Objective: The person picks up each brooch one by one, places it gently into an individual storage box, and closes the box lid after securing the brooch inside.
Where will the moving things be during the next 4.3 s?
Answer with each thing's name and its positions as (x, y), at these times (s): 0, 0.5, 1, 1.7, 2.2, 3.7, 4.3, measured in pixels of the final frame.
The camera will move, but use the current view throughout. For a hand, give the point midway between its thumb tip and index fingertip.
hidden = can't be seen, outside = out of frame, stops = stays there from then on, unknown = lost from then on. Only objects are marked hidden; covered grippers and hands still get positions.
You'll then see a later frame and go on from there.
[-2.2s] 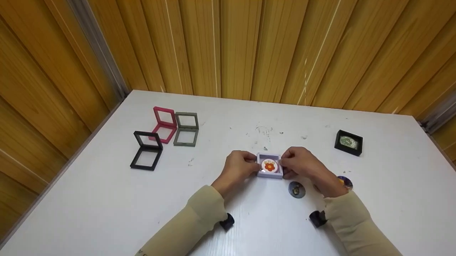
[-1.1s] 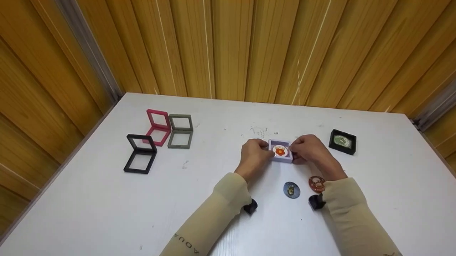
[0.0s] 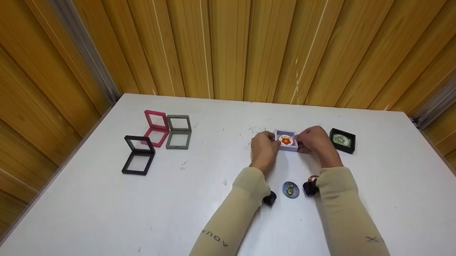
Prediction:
lavender display box with flower brooch: (286, 141) (287, 137) (289, 134) stops
left hand: (281, 141) (282, 138) (283, 135) (283, 134) (283, 135) (241, 113) (200, 103)
right hand: (301, 141) (303, 138) (305, 136) (304, 134) (304, 133) (310, 139) (316, 150)

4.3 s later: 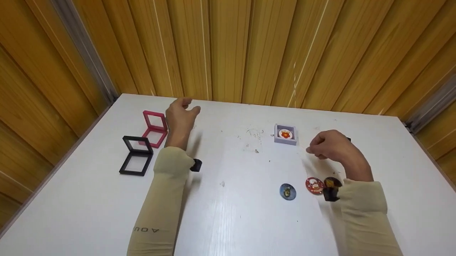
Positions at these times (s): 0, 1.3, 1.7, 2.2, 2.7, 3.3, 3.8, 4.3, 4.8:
olive green hinged display box: (178, 134) (178, 134) (178, 134) (178, 134) (178, 136) (179, 136) (184, 138) (191, 142) hidden
round orange and dark blue brooch: (333, 184) (333, 184) (333, 184) (332, 185) (333, 184) (334, 182) (333, 181) (329, 172) hidden
left hand: (199, 105) (181, 111) (181, 113) (182, 121) (181, 120) (184, 122) (189, 125) (198, 128) unknown
right hand: (312, 152) (336, 175) (336, 181) (335, 184) (335, 184) (336, 180) (336, 178) (334, 170) unknown

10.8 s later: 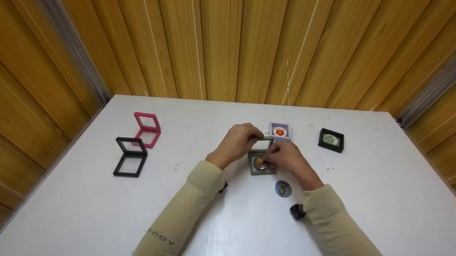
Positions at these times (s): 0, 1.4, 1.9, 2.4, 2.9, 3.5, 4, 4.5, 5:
left hand: (265, 140) (265, 141) (264, 141) (264, 142) (264, 144) (267, 154) (267, 161) (268, 165) (269, 167)

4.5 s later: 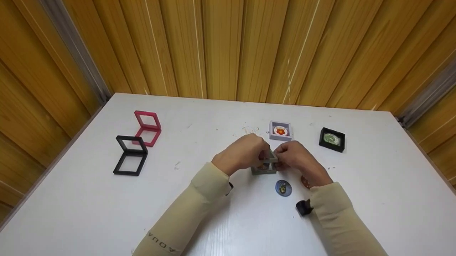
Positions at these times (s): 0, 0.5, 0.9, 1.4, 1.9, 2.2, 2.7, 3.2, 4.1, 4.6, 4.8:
left hand: (268, 164) (270, 166) (271, 159) (248, 155) (252, 154) (254, 155) stops

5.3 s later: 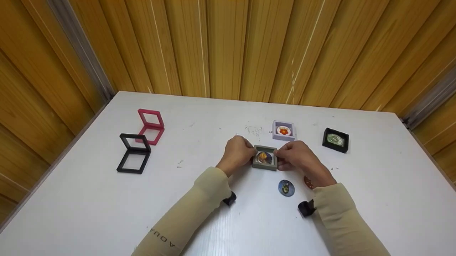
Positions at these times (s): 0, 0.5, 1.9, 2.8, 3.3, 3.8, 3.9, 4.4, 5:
olive green hinged display box: (265, 158) (265, 158) (261, 152) (258, 147) (257, 143) (256, 140) (256, 139) (255, 137) (256, 135)
round orange and dark blue brooch: (264, 157) (264, 157) (260, 151) (258, 147) (256, 143) (255, 140) (255, 140) (255, 137) (255, 135)
left hand: (259, 155) (258, 155) (255, 150) (252, 146) (251, 143) (249, 139) stops
right hand: (279, 157) (279, 156) (275, 153) (272, 149) (272, 145) (272, 142) (272, 141) (272, 139) (270, 135)

